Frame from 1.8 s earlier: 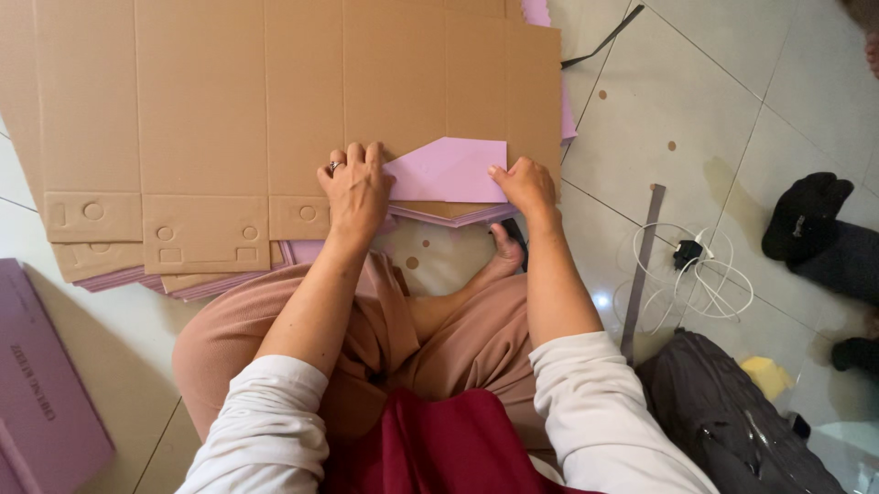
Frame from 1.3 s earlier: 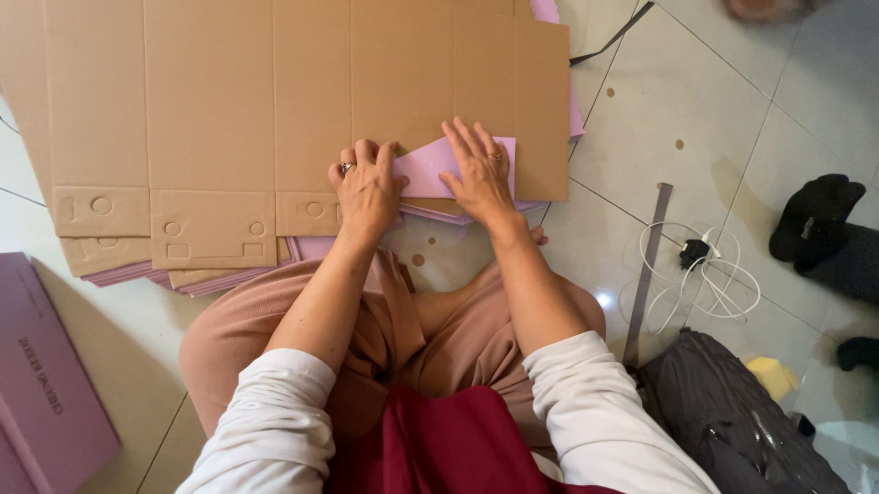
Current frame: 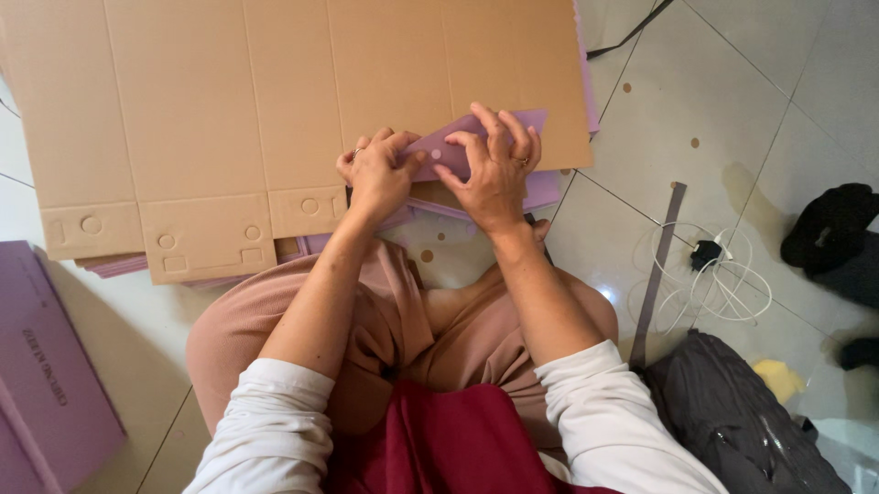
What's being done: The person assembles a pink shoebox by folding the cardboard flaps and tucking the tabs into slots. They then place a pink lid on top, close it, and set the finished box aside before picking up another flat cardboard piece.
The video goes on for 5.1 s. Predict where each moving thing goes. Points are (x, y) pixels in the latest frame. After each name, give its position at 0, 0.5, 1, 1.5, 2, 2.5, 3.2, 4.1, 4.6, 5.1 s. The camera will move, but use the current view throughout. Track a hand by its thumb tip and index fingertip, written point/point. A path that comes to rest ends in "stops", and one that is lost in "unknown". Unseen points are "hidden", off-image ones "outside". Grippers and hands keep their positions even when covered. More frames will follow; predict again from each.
pink and brown cardboard shoebox blank: (309, 82) (313, 87) (309, 86) (294, 89) (303, 79) (355, 51) (395, 72) (415, 66) (424, 70) (422, 69)
left hand: (424, 158)/(421, 147) (426, 161)/(429, 151) (426, 158)/(429, 150) (415, 161)/(418, 156) (374, 220)/(383, 135) (313, 172)/(335, 138) (318, 172)/(328, 162) (321, 148)/(309, 129) (315, 153)/(304, 134) (316, 156)/(303, 136)
right hand: (439, 165)/(455, 145) (444, 163)/(453, 163) (444, 166)/(453, 159) (435, 165)/(443, 151) (464, 136)/(465, 131) (449, 126)/(448, 121) (355, 169)/(343, 161) (369, 127)/(361, 108) (369, 130)/(368, 107) (369, 140)/(366, 117)

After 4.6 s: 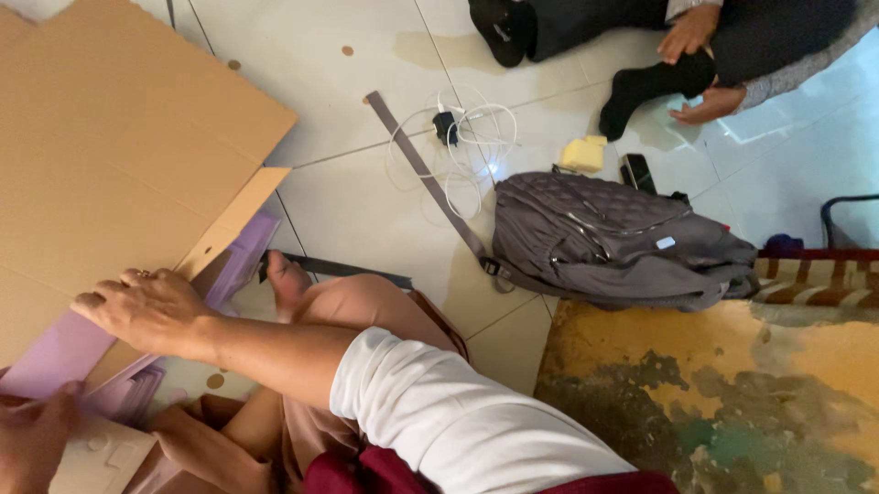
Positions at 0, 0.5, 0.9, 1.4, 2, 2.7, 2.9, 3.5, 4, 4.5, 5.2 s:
pink and brown cardboard shoebox blank: (82, 199) (81, 198) (75, 194) (8, 262) outside (11, 281) (13, 276) (24, 263) (18, 249) outside outside
left hand: (80, 359)/(52, 354) (85, 359)/(51, 358) (87, 365)/(22, 357) (136, 342)/(52, 335) (140, 361)/(83, 295) (116, 332)/(90, 335) (96, 306)/outside (121, 301)/outside (96, 397)/(18, 380) (44, 439)/outside outside
right hand: (85, 303)/(61, 286) (103, 307)/(76, 291) (106, 322)/(78, 294) (139, 310)/(130, 272) (190, 218)/(191, 203) (219, 248)/(206, 251) (213, 251)/(206, 248) (214, 241)/(205, 234) (210, 250)/(188, 239) (198, 179)/(193, 173) (198, 230)/(191, 227)

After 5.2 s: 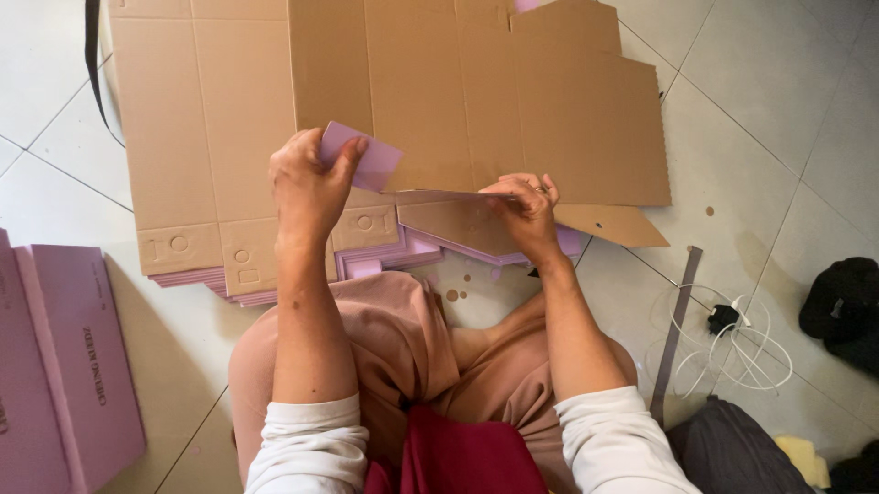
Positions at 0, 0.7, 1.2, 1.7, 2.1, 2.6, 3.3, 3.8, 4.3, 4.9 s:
pink and brown cardboard shoebox blank: (419, 107) (405, 125) (399, 114) (379, 99) (382, 96) (384, 93) (364, 91) (365, 85) (448, 23) (435, 55)
left hand: (359, 141)/(336, 151) (391, 186)/(360, 126) (318, 192)/(337, 189) (428, 225)/(441, 186) (421, 235)/(443, 196) (425, 233)/(447, 196) (448, 225)/(445, 198) (454, 223)/(452, 205) (479, 199)/(458, 140) (385, 170)/(400, 146)
right hand: (486, 203)/(486, 198) (440, 228)/(442, 219) (529, 192)/(546, 165) (554, 223)/(571, 231) (583, 209)/(605, 194) (511, 170)/(525, 140) (381, 150)/(423, 106) (401, 140)/(431, 103) (561, 129)/(552, 117) (498, 217)/(494, 174)

